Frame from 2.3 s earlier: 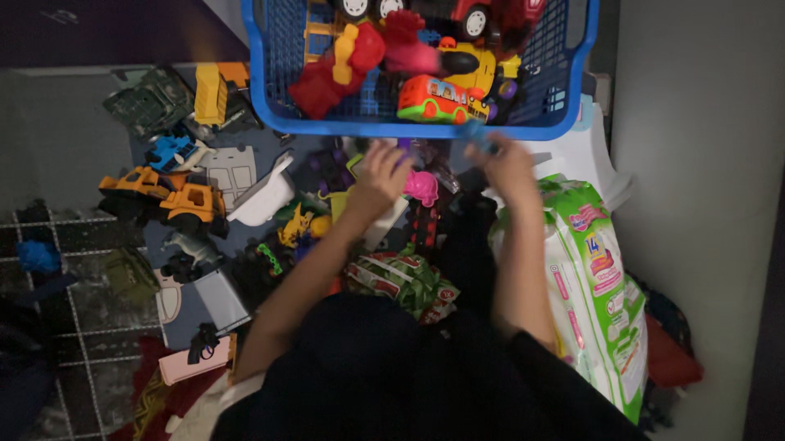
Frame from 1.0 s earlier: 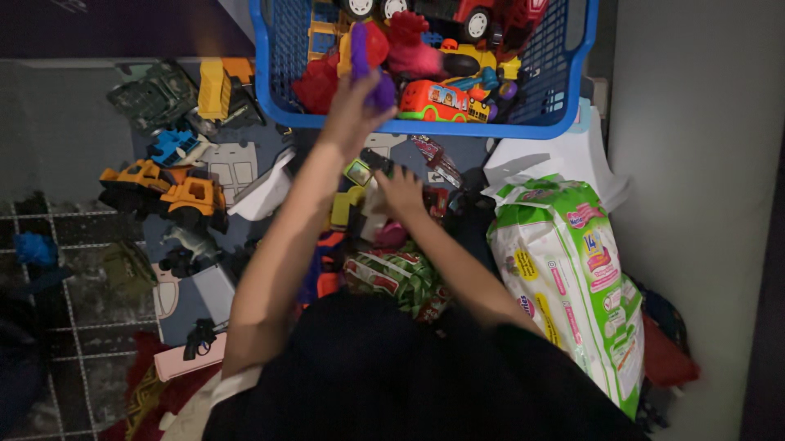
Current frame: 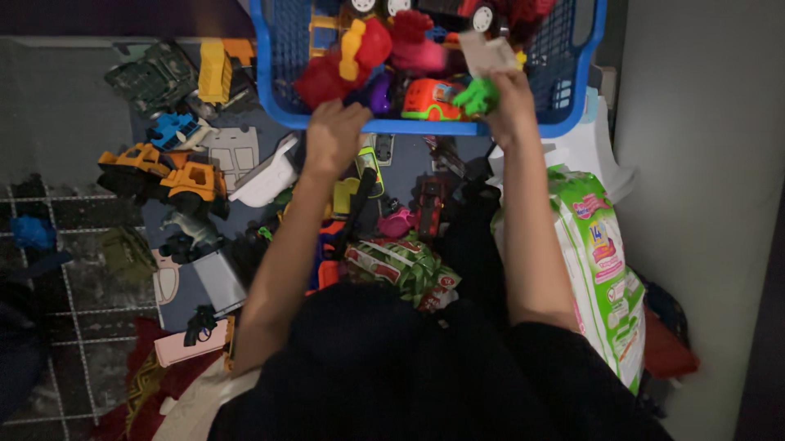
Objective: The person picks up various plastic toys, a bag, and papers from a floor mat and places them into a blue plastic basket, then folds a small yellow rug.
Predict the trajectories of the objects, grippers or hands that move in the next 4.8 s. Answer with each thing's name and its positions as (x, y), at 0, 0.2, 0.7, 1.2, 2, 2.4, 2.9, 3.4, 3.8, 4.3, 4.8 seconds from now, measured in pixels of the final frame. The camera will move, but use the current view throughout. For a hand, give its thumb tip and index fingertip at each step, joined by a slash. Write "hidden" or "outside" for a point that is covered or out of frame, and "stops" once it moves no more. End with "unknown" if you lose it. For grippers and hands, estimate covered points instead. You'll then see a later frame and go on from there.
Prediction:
bright green toy figure: (475, 96) (473, 78) (493, 112) stops
flat off-white piece: (488, 54) (437, 40) stops
dark red toy train: (430, 206) (430, 206) (434, 198) (491, 105) (514, 67) stops
lime green toy phone: (369, 172) (369, 172) (364, 171) (367, 189) (473, 77) (441, 81) stops
long black toy stick: (357, 208) (357, 208) hidden hidden (378, 195) (362, 138) (416, 47) (440, 62) stops
purple toy car with black wheels: (327, 158) (327, 158) (327, 158) (327, 158) hidden hidden (328, 152) (349, 173) (337, 125) (360, 103) (360, 103)
small dark gray toy car: (384, 148) (384, 148) (384, 148) (384, 148) (384, 148) (384, 148) (384, 148) (384, 148) (392, 169) (464, 97) hidden
small yellow-green toy box: (345, 195) (345, 195) (345, 195) (345, 195) (345, 195) (345, 195) (345, 195) (345, 195) (345, 195) (348, 186) (350, 179)
left hand: (371, 129)/(368, 118) (374, 142)/(368, 117) (372, 192)/(377, 164) (369, 198)/(377, 178) (348, 97)/(348, 88) (292, 99)/(299, 87) (357, 172)/(335, 154) (360, 191)/(342, 164) (363, 128)/(361, 115) (378, 177)/(370, 160) (364, 184)/(349, 164)
right hand: (494, 70)/(494, 64) (493, 97)/(518, 74) (422, 202)/(441, 169) (504, 91)/(530, 87) (483, 88)/(488, 79) (423, 171)/(421, 181) (473, 75)/(473, 49) (392, 188)/(384, 162) (397, 177)/(403, 164) (464, 106)/(488, 89) (390, 225)/(388, 202)

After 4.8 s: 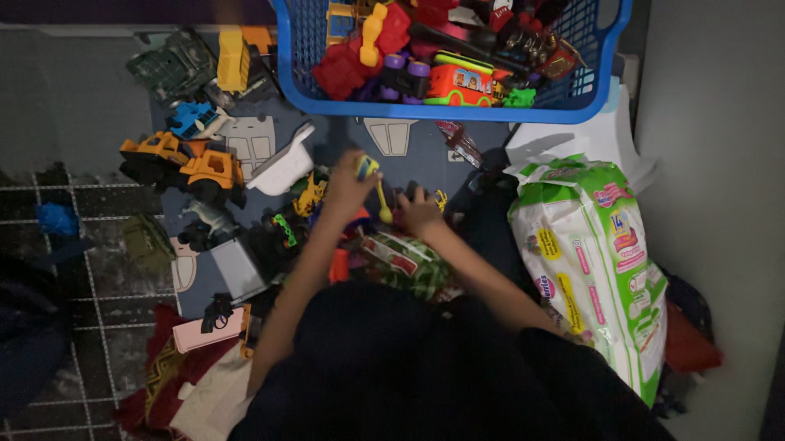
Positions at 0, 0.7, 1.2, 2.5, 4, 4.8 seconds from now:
small yellow-green toy box: (365, 168) (401, 48) (401, 48) hidden hidden hidden
pink plastic toy mold: (407, 213) (444, 127) (349, 9) outside stops
white plastic toy tub: (282, 164) (282, 164) (282, 164) (423, 65) (421, 32) (421, 32)
orange toy loader: (184, 164) (184, 164) (184, 164) (180, 158) (350, 34) outside
blue toy elephant: (56, 218) (56, 218) (56, 218) (56, 218) (24, 201) (138, 28)
camouflage toy jeep: (173, 66) (173, 66) (173, 66) (173, 66) (173, 66) (192, 37)
yellow toy dump truck: (233, 59) (233, 59) (233, 59) (233, 59) (233, 59) (213, 34)
left hand: (376, 174)/(362, 154) (380, 112)/(353, 71) (368, 162)/(339, 119) (243, 164)/(194, 154) (62, 186)/outside (150, 34)/(110, 11)
right hand: (400, 217)/(399, 193) (442, 128)/(443, 123) (349, 20)/(359, 25) (465, 71)/(479, 66) (365, 99)/(432, 51) (221, 81)/(219, 40)

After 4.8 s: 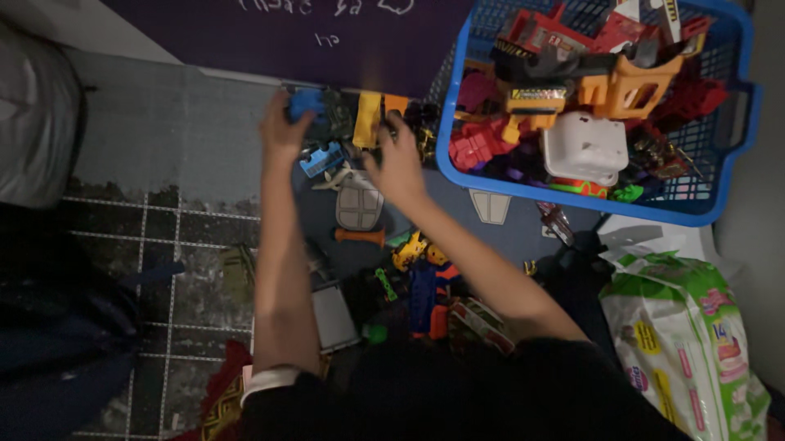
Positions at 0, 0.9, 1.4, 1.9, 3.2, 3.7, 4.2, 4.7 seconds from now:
orange toy loader: (589, 86) (589, 86) (589, 86) (589, 86) (471, 99) (483, 103) stops
blue toy elephant: (305, 105) (385, 225) (384, 232) (398, 247) (371, 242) stops
camouflage toy jeep: (336, 113) (393, 201) (393, 205) (415, 224) (427, 210) (419, 213) (511, 151) (486, 153)
yellow toy dump truck: (368, 119) (437, 203) (573, 265) stops
small orange plastic block: (395, 104) (395, 104) (400, 133) (450, 214) hidden hidden hidden hidden
gray toy animal: (301, 262) (301, 262) (301, 253) (325, 250) stops
blue and orange toy blaster: (429, 298) (429, 298) (429, 298) (429, 298) (429, 298) (448, 321) (452, 312) (448, 275)
yellow toy robot: (410, 250) (410, 250) (410, 250) (410, 250) (410, 250) (436, 260) (462, 269) (435, 224)
black toy vehicle: (423, 129) (423, 129) (423, 129) (423, 129) (423, 129) (423, 129) (462, 182) (502, 236)
left hand: (312, 111)/(284, 89) (393, 232)/(383, 205) (326, 258)/(280, 258) (399, 248)/(388, 241) (456, 291)/(433, 252) (460, 296)/(444, 258) (454, 299)/(450, 257) (445, 272)/(429, 225)
right hand: (368, 160)/(378, 127) (421, 217)/(426, 206) (391, 161)/(386, 140) (431, 249)/(442, 236) (477, 86)/(490, 69) (432, 230)/(423, 197) (493, 179)/(540, 146) (513, 234)/(530, 219)

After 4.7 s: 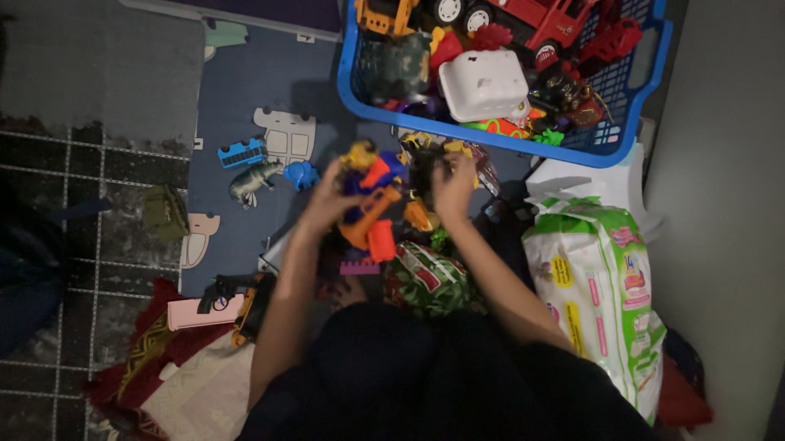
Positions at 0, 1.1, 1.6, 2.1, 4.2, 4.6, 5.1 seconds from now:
blue and orange toy blaster: (372, 206) (502, 34) (500, 49) stops
yellow toy robot: (359, 156) (448, 5) (433, 29) stops
black toy vehicle: (428, 172) (559, 80) (564, 50) (557, 39) hidden hidden hidden
black toy truck with green markings: (323, 215) (323, 215) (323, 215) (340, 207) hidden hidden hidden
yellow rubber duck: (420, 216) (420, 216) (420, 216) (393, 175) (521, 24) (553, 80) (536, 118)
left hand: (367, 201)/(353, 157) (477, 37)/(432, 18) (402, 173)/(379, 135) (360, 217)/(331, 177) outside (454, 112)/(472, 86) (291, 178)/(253, 153)
right hand: (435, 167)/(450, 150) (559, 90)/(574, 70) (588, 36)/(585, 28) (394, 173)/(392, 152) outside (584, 75)/(578, 60) (521, 124)/(568, 110)

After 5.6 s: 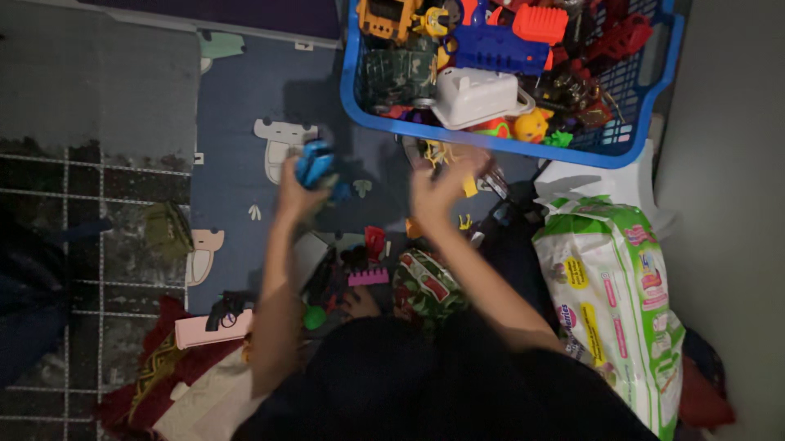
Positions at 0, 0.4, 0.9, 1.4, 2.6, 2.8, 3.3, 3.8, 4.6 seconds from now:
blue toy elephant: (337, 191) (337, 191) (337, 191) (337, 191) (337, 191) (367, 184) (334, 228) (305, 266) (324, 259)
light blue toy bus: (314, 164) (372, 150) (534, 67) (556, 85) (538, 91) stops
gray toy animal: (321, 185) (394, 177) (529, 120) (553, 120) (542, 127) stops
olive green toy tank: (167, 230) (167, 230) (164, 221) (250, 187) (452, 42) stops
gray toy trash bin: (309, 258) (309, 258) (309, 258) (309, 258) (309, 258) (309, 258) (287, 254) (272, 241) (274, 233)
black square lid: hidden hidden hidden hidden hidden hidden hidden (314, 251) (253, 182)
green toy dumbbell: (314, 317) (314, 317) (314, 317) (314, 317) hidden hidden (267, 286) (300, 303) (295, 286)
left hand: (332, 190)/(303, 153) (360, 177)/(355, 156) (183, 197)/(127, 221) (268, 192)/(232, 181) (435, 133)/(434, 92) (365, 196)/(331, 173) (322, 249)/(280, 218) (282, 261)/(257, 265) (292, 248)/(250, 229)
right hand: (416, 160)/(457, 134) (380, 191)/(392, 151) (542, 105)/(524, 93) (589, 109)/(555, 96) (375, 203)/(376, 172) (348, 210)/(330, 185) (371, 212)/(363, 196) (340, 225)/(342, 208) (360, 227)/(360, 202)

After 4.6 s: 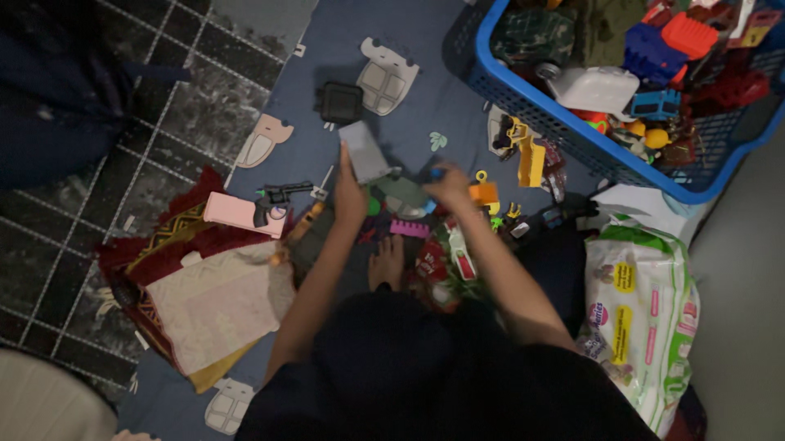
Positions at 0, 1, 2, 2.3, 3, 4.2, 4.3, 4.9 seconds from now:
blue toy elephant: (437, 174) (746, 83) hidden hidden hidden hidden hidden hidden
yellow toy dump truck: (531, 164) (531, 164) (531, 164) (531, 164) (531, 164) (556, 157) (548, 157) (597, 159)
gray toy trash bin: (364, 151) (619, 86) (723, 96) stops
black square lid: (340, 102) (340, 102) (381, 119) (498, 135) (492, 138) stops
green toy dumbbell: (370, 205) hidden outside stops
black toy revolver: (277, 200) (277, 200) (277, 200) (277, 200) (377, 221) (408, 186) (432, 154) outside
orange and black toy truck: (304, 239) (304, 239) (304, 239) (304, 239) hidden (416, 206) (445, 185) (670, 39)
long pink building brick: (410, 228) (410, 228) (410, 228) (410, 228) (411, 213) (527, 197) (525, 201) (589, 224)
left hand: (366, 176)/(341, 140) (609, 94)/(592, 55) (407, 125)/(404, 118) (469, 157)/(477, 141) (388, 243)/(369, 197) (427, 204)/(419, 165) (453, 180)/(443, 141) (624, 1)/outside
right hand: (426, 186)/(434, 163) (735, 104)/(718, 92) (608, 135)/(649, 143) (487, 155)/(498, 130) (429, 220)/(428, 211) (533, 180)/(548, 165) (533, 182)/(537, 175) (613, 198)/(607, 179)

